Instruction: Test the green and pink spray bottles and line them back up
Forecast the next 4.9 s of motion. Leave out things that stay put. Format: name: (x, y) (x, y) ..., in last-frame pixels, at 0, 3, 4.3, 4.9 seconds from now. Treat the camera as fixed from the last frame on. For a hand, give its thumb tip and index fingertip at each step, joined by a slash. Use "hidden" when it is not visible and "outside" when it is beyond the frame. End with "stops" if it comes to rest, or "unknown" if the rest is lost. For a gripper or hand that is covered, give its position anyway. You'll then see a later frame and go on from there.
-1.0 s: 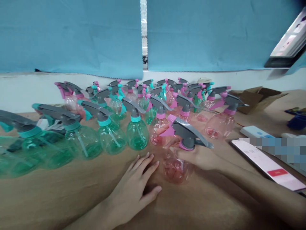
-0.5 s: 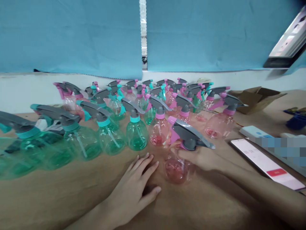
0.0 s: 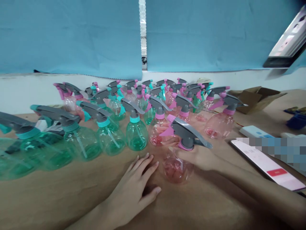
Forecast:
pink spray bottle: hidden hidden (208, 124) (202, 118)
left hand: (158, 188)/(159, 164) (157, 185)/(159, 163) (193, 179)/(194, 161) (193, 176)/(195, 159)

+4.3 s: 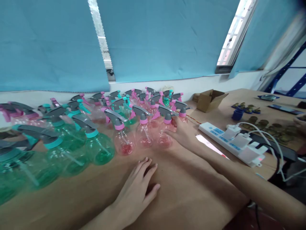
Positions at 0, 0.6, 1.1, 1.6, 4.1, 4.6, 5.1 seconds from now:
pink spray bottle: (181, 118) (181, 118) (181, 118) (180, 121) (134, 162) (129, 164) (129, 164)
left hand: (156, 184)/(157, 167) (156, 182)/(158, 165) (163, 179)/(165, 164) (172, 174)/(175, 161) (124, 194)/(126, 173) stops
right hand: (165, 129)/(168, 120) (162, 125)/(165, 119) (179, 126)/(178, 124) (179, 128)/(180, 113) (126, 153)/(122, 145) (122, 155)/(116, 150) (123, 156)/(120, 152)

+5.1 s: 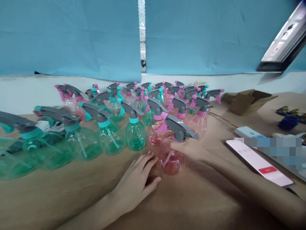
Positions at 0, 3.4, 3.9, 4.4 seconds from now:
right hand: (167, 141)/(161, 138) (170, 142)/(169, 143) (169, 141)/(167, 139) unknown

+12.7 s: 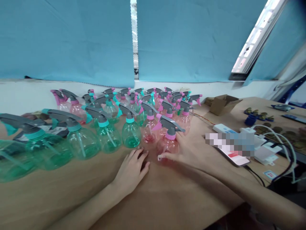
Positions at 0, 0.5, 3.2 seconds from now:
pink spray bottle: (169, 143) (203, 135) (202, 119)
left hand: (147, 162)/(148, 153) (155, 167)/(162, 166) (168, 154)/(174, 152)
right hand: (162, 156)/(166, 140) (201, 139)/(203, 131) (180, 145)/(176, 145)

